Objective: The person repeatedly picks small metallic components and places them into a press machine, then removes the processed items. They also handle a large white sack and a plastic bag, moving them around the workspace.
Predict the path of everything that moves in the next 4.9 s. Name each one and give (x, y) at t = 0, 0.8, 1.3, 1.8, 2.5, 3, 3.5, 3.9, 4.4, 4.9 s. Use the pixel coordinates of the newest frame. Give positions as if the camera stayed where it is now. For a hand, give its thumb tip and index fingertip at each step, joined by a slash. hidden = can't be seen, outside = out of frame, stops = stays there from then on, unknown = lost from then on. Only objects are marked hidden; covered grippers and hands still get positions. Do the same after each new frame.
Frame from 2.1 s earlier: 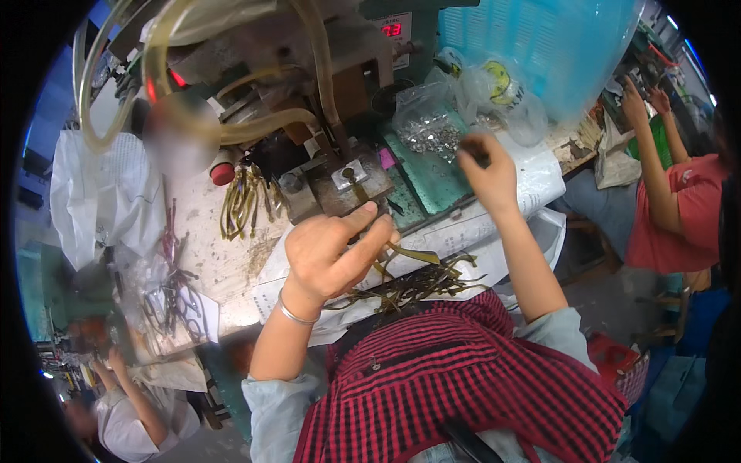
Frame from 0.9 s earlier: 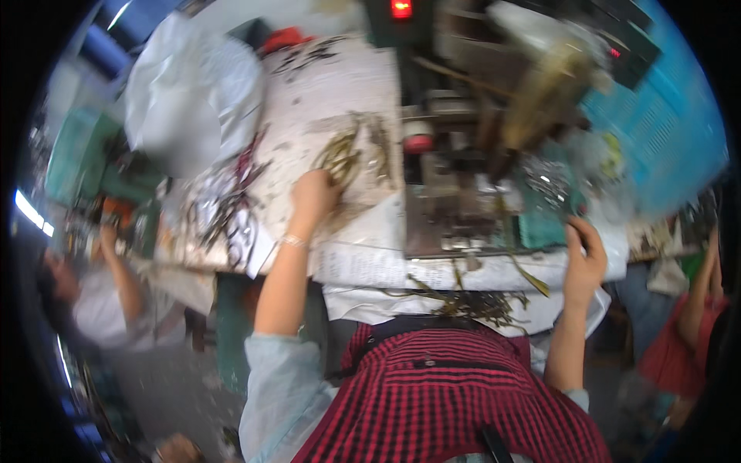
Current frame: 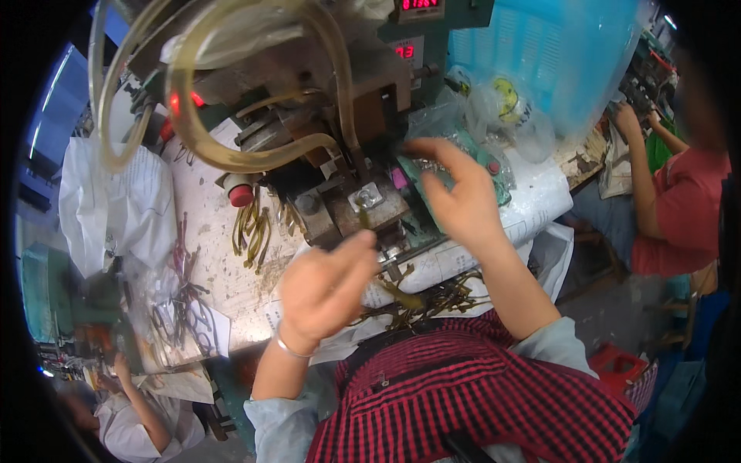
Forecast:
olive eyeglass temple: (380, 272) (398, 258) (398, 258) (398, 258) hidden hidden hidden hidden hidden hidden
olive eyeglass temple: hidden hidden hidden (245, 224) (243, 251) (405, 261) (397, 260) (397, 260) (397, 260) hidden
olive eyeglass temple: hidden hidden hidden hidden hidden hidden hidden hidden (241, 223) (227, 254)
left hand: (358, 265)/(369, 255) (371, 293)/(373, 282) (267, 237)/(261, 233) (258, 237)/(254, 231) (268, 230)/(263, 228) (400, 244)/(396, 246) (389, 305)/(387, 296) (253, 234)/(246, 236) (235, 231)/(233, 222) (246, 232)/(236, 225)
right hand: (428, 175)/(411, 145) (453, 193)/(455, 189) (438, 179)/(440, 170) (420, 187)/(416, 177) (379, 223)/(379, 166) (482, 163)/(481, 148) (459, 192)/(460, 189) (444, 169)/(445, 162) (437, 198)/(434, 188) (367, 195)/(378, 152)

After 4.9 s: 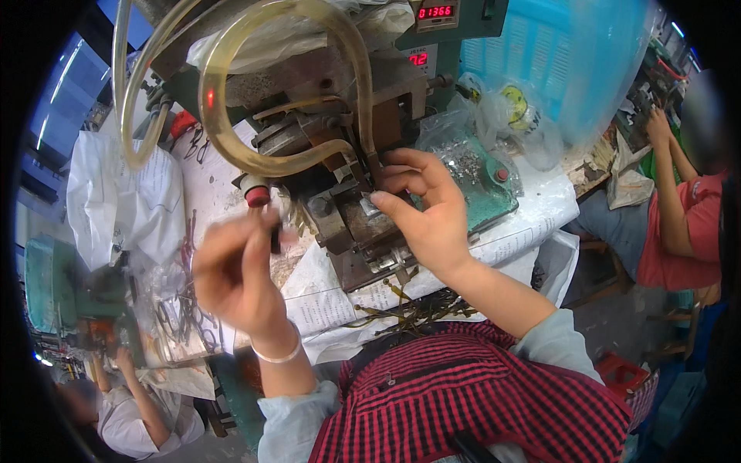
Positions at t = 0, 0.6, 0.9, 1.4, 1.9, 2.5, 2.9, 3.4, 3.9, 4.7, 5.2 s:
olive eyeglass temple: (237, 255) (408, 266) (418, 270) (415, 262) (415, 262) hidden hidden hidden hidden hidden hidden
olive eyeglass temple: hidden hidden hidden hidden (252, 225) (243, 265) (395, 281) (408, 266) (406, 265) (406, 265) hidden
olive eyeglass temple: hidden hidden hidden hidden hidden hidden hidden hidden hidden (251, 229) (216, 217)
left hand: (257, 233)/(247, 226) (399, 240)/(405, 239) (413, 261)/(403, 243) (260, 222)/(253, 222) (254, 235)/(256, 226) (248, 245)/(252, 233) (394, 249)/(383, 246) (407, 246)/(406, 242) (240, 241)/(237, 233) (259, 248)/(256, 236) (258, 213)/(256, 208)
right hand: (376, 200)/(388, 157) (488, 165)/(495, 144) (476, 200)/(480, 196) (472, 179)/(465, 172) (492, 204)/(488, 194) (382, 197)/(396, 146) (401, 199)/(396, 146) (473, 203)/(472, 193) (488, 188)/(488, 182) (480, 208)/(478, 200) (379, 203)/(391, 159)

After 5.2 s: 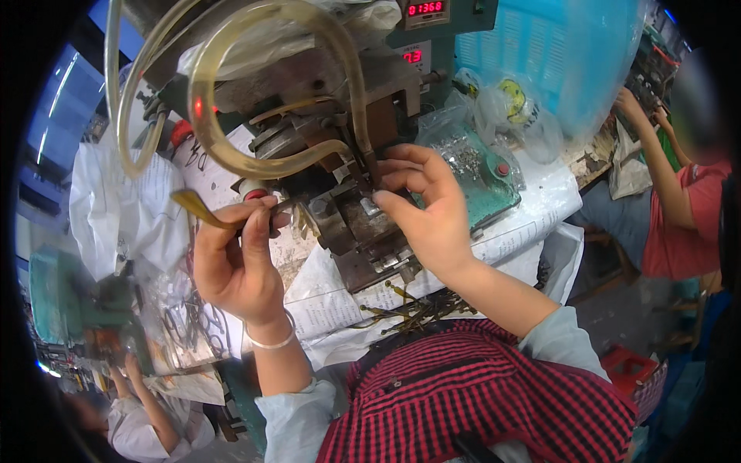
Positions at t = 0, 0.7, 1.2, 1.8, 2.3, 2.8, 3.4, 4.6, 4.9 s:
olive eyeglass temple: (218, 220) (416, 262) (417, 259) (417, 259) (417, 259) hidden hidden hidden hidden
olive eyeglass temple: hidden hidden hidden (260, 220) (272, 239) (322, 249) (417, 265) (415, 257) (415, 257)
olive eyeglass temple: hidden hidden hidden hidden hidden hidden hidden (257, 226) (250, 246)
left hand: (261, 216)/(258, 211) (408, 242)/(412, 241) (284, 279)/(280, 269) (269, 239)/(265, 228) (280, 239)/(284, 239) (365, 251)/(364, 246) (408, 250)/(413, 240) (269, 231)/(269, 232) (260, 244)/(262, 249)
right hand: (381, 202)/(392, 156) (485, 190)/(481, 179) (482, 189)/(481, 180) (518, 208)/(516, 200) (391, 187)/(396, 158) (391, 216)/(384, 159) (463, 200)/(465, 194) (408, 178)/(405, 164) (392, 187)/(399, 154)

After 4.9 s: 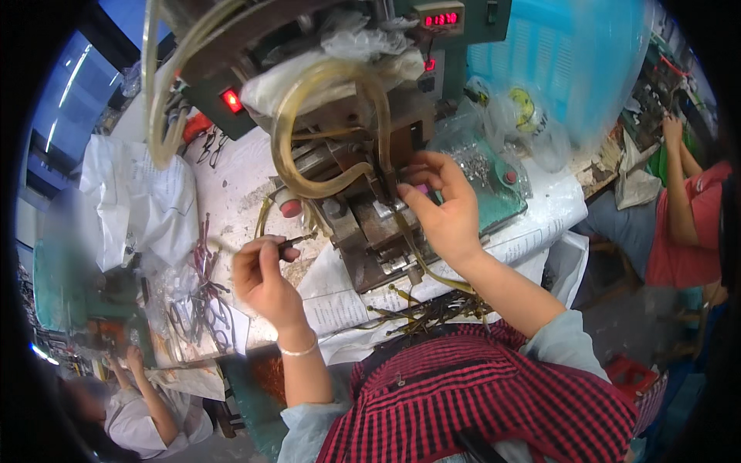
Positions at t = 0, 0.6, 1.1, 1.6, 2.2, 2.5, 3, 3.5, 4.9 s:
white sack with green and blue stripes: (567, 266) (567, 266) (567, 266) (567, 266) (550, 281) (552, 282) (560, 280) (560, 280) (562, 288)
white printed sheet: (423, 295) (423, 295) (423, 295) (426, 296) (465, 271) (465, 271) (457, 283) (443, 294) (497, 282)
large bunch of olive eyeglass temples: (434, 313) (434, 313) (434, 313) (434, 313) (482, 304) (558, 283) hidden hidden hidden
small bunch of olive eyeglass temples: (315, 220) (315, 220) (278, 219) (225, 276) (225, 276) (225, 276) (225, 276) (225, 276) hidden
olive eyeglass temple: (261, 245) (242, 217) hidden hidden hidden hidden hidden hidden hidden
olive eyeglass temple: hidden hidden hidden hidden hidden (477, 309) (477, 309) (481, 292) hidden
olive eyeglass temple: hidden hidden hidden hidden hidden hidden (424, 339) hidden (528, 289)
left hand: (271, 244)/(273, 249) (248, 223)/(246, 224) (294, 220)/(280, 202) (294, 344)/(297, 342) (425, 329)/(412, 296) (519, 294)/(529, 267) (401, 350)/(392, 343) (426, 350)/(424, 345) (518, 309)/(520, 296)
right hand: (401, 192)/(408, 161) (443, 186)/(439, 155) (495, 189)/(493, 169) (511, 268)/(506, 264) (505, 329)/(510, 323) (506, 332)/(507, 326) (498, 311)/(500, 292) (478, 278)/(473, 272) (522, 324)/(532, 311)

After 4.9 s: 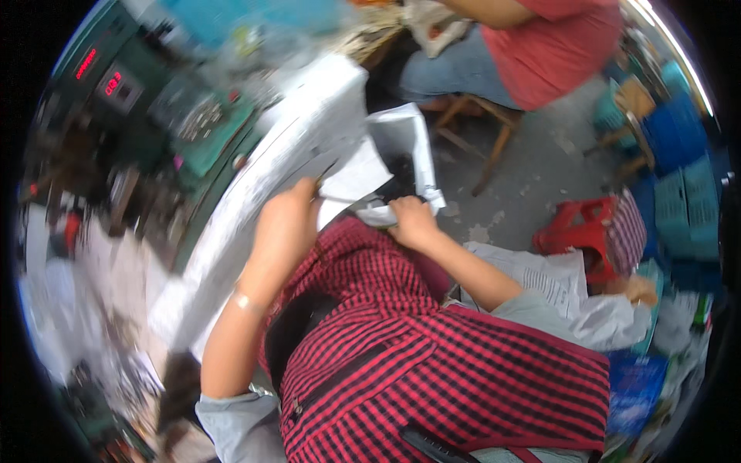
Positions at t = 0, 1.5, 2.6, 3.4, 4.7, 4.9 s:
white sack with green and blue stripes: (403, 162) (576, 347) (538, 327) (538, 327) hidden hidden
white sack with gray text: (535, 281) (535, 281) (522, 262) stops
white printed sheet: (266, 191) (286, 155) (277, 153) (296, 182) (288, 229) (288, 229)
left hand: (317, 204)/(309, 190) (301, 156)/(288, 152) (288, 165)/(279, 169) (315, 200)/(313, 195) (173, 320)/(173, 256) (148, 317)/(133, 272)
right hand: (392, 225)/(394, 206) (694, 313)/(711, 305) (558, 296)/(568, 278) (413, 255)/(410, 250) stops

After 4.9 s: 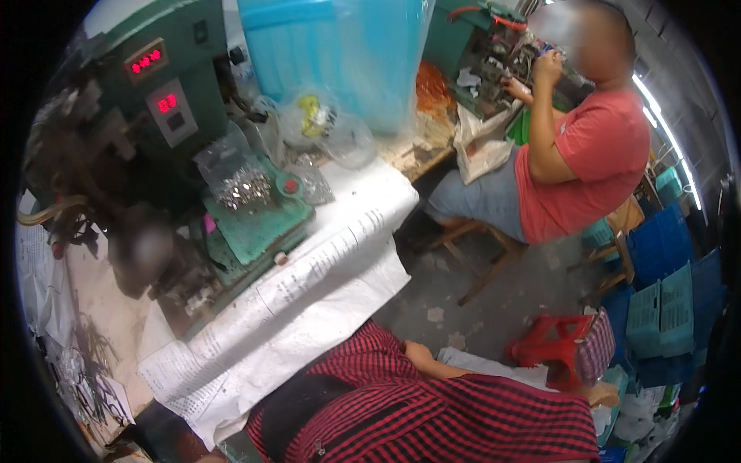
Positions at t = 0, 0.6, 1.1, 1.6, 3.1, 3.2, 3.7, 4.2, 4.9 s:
large white sack with printed logo: (44, 284) (44, 284) (36, 275) hidden (91, 193) (91, 193) (45, 310) (123, 310) (42, 232)
small bunch of olive eyeglass temples: hidden (96, 344) (96, 344) (96, 344) (72, 314) (75, 322) hidden hidden hidden
right hand: (398, 351)/(401, 348) (382, 336)/(385, 327) (303, 351)/(297, 338) (217, 372)/(206, 348) unknown

